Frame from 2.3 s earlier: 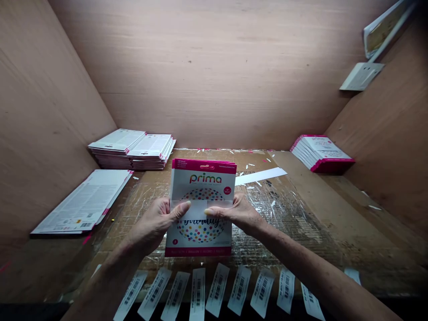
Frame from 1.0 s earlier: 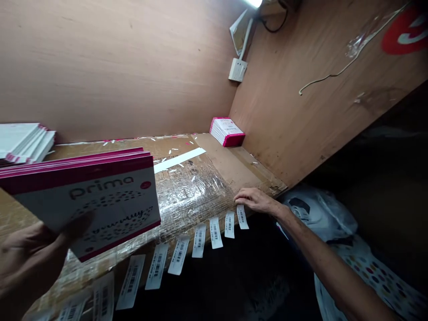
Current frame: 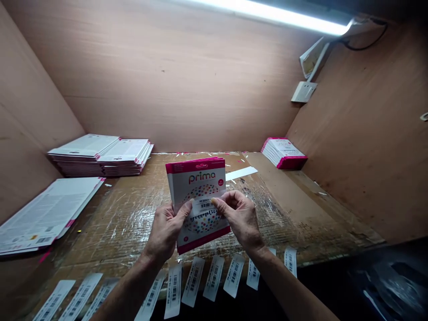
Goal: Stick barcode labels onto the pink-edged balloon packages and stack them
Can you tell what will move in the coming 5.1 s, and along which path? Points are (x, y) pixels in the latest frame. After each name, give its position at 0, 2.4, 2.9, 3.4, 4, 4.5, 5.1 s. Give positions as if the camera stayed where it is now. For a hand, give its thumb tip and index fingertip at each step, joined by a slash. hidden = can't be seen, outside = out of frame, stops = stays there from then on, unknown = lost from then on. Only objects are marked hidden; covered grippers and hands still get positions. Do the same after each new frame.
bundle of pink-edged balloon packages: (199, 204) (259, 161) stops
bundle of pink-edged balloon packages: (86, 145) (86, 145) (76, 151) (49, 137) (93, 210) (103, 207) (172, 212)
left hand: (196, 203)/(197, 201) (93, 219)/(107, 221) unknown
right hand: (213, 199)/(220, 204) (198, 163)/(199, 159) (80, 166)/(90, 157) (66, 143)/(67, 145) (124, 166)/(129, 153) (136, 189)/(130, 181) (207, 179)/(205, 179)

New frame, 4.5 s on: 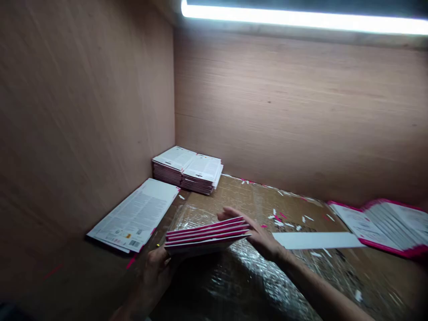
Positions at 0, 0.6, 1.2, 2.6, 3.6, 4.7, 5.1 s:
bundle of pink-edged balloon packages: (206, 239) (325, 309) (323, 287) outside outside outside outside
white paper strip: (318, 240) (318, 240) (321, 232) (313, 280) (320, 288) (340, 318) outside
left hand: (186, 252)/(192, 255) (251, 298)/(258, 286) (262, 276)/(256, 271) (279, 291)/(274, 273) unknown
right hand: (245, 233)/(223, 210) (304, 236)/(294, 231) (309, 227)/(306, 230) (331, 287)/(313, 274) (335, 296)/(314, 282) outside/(327, 306) outside/(334, 309)

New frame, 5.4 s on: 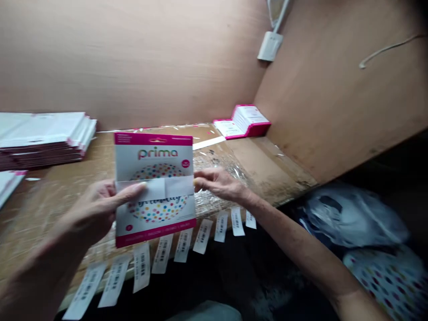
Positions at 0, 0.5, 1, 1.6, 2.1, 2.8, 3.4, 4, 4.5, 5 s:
bundle of pink-edged balloon packages: (156, 189) (174, 193) (169, 186) (166, 184) (171, 185) (230, 130) (234, 132) stops
bundle of pink-edged balloon packages: hidden hidden (50, 130) (50, 130) (50, 130) (50, 130) (50, 130) (38, 137) (39, 114) (65, 200)
white paper strip: (160, 188) (180, 193) (159, 187) (157, 183) (165, 181) (228, 127) hidden hidden hidden hidden
white barcode label: (251, 218) (253, 205) (171, 188) (166, 182) (171, 181) (229, 127) hidden hidden hidden hidden
left hand: (152, 188)/(150, 193) (172, 191)/(171, 196) (161, 185)/(162, 183) (158, 183)/(159, 183) (162, 179)/(167, 185) unknown
right hand: (199, 184)/(196, 184) (254, 199)/(256, 202) (179, 186)/(192, 187) (172, 178)/(184, 183) (174, 176)/(180, 169) (230, 127)/(241, 126) (172, 131)/(174, 126) (55, 152)/(66, 148) (63, 119)/(72, 121) (88, 205)/(93, 175)

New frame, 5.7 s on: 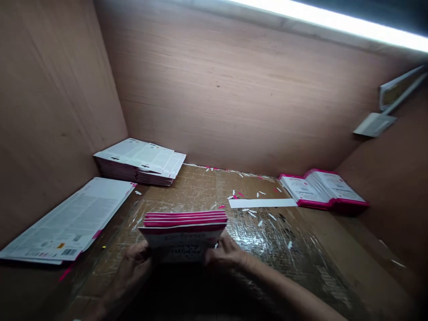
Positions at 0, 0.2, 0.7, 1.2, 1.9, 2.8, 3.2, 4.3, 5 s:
bundle of pink-edged balloon packages: (184, 237) (181, 237) (172, 237) (186, 237) (189, 242) (207, 234) (212, 237) (227, 241) (223, 241)
white paper strip: (263, 203) (263, 203) (271, 207) (233, 216) (196, 239) (222, 240) (227, 237) (229, 244) (218, 247)
right hand: (202, 245)/(197, 235) (243, 203)/(239, 200) (246, 206)/(246, 204) (228, 211)/(229, 216) (199, 236)/(206, 242) (236, 234)/(231, 237) (241, 229)/(231, 226) (244, 244)/(233, 236) (236, 246)/(229, 242)

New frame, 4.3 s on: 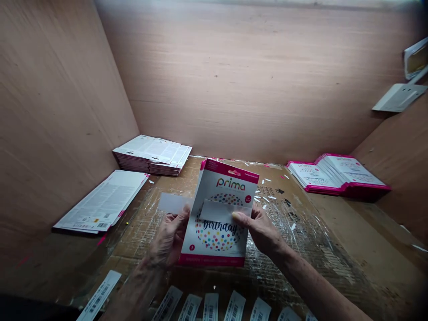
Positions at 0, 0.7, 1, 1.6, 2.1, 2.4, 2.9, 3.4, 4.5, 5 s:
bundle of pink-edged balloon packages: (220, 214) (226, 215) (229, 218) (236, 224) (298, 257) (302, 270) hidden (265, 257) (300, 189) (313, 167)
white paper strip: (217, 212) (207, 216) (213, 218) (218, 223) (241, 226) (244, 230) (251, 239) (230, 227) (281, 189) hidden
white barcode label: hidden hidden hidden outside outside outside (291, 262) (243, 232) (290, 187) hidden
left hand: (194, 208)/(200, 213) (199, 202)/(205, 206) (202, 209)/(206, 204) (214, 218)/(213, 221) (242, 229)/(230, 220) (242, 233)/(234, 221) (255, 240)/(245, 230) (232, 231)/(226, 226) (243, 206)/(230, 196) unknown
right hand: (234, 216)/(227, 211) (229, 219)/(225, 217) (227, 223)/(223, 219) (232, 225)/(226, 224) (324, 252)/(315, 254) outside/(354, 320) (283, 253)/(289, 252) (247, 229)/(254, 233) (292, 190)/(292, 190) (299, 178)/(303, 177)

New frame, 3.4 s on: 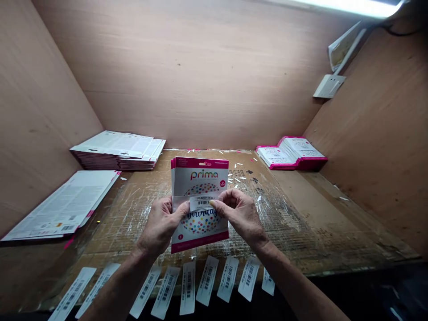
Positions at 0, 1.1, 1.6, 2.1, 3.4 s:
bundle of pink-edged balloon packages: (200, 204) (247, 170) (273, 152) (269, 155) (269, 155)
bundle of pink-edged balloon packages: (102, 143) (102, 143) (102, 143) (102, 143) (89, 135)
white paper strip: (197, 204) (246, 170) hidden hidden hidden
white barcode label: (203, 202) (250, 166) hidden hidden hidden
left hand: (197, 206)/(195, 204) (209, 186)/(201, 181) unknown
right hand: (211, 202)/(219, 206) (253, 169)/(256, 170) (264, 160)/(268, 159) (194, 160)/(195, 153) (90, 141)/(91, 140)

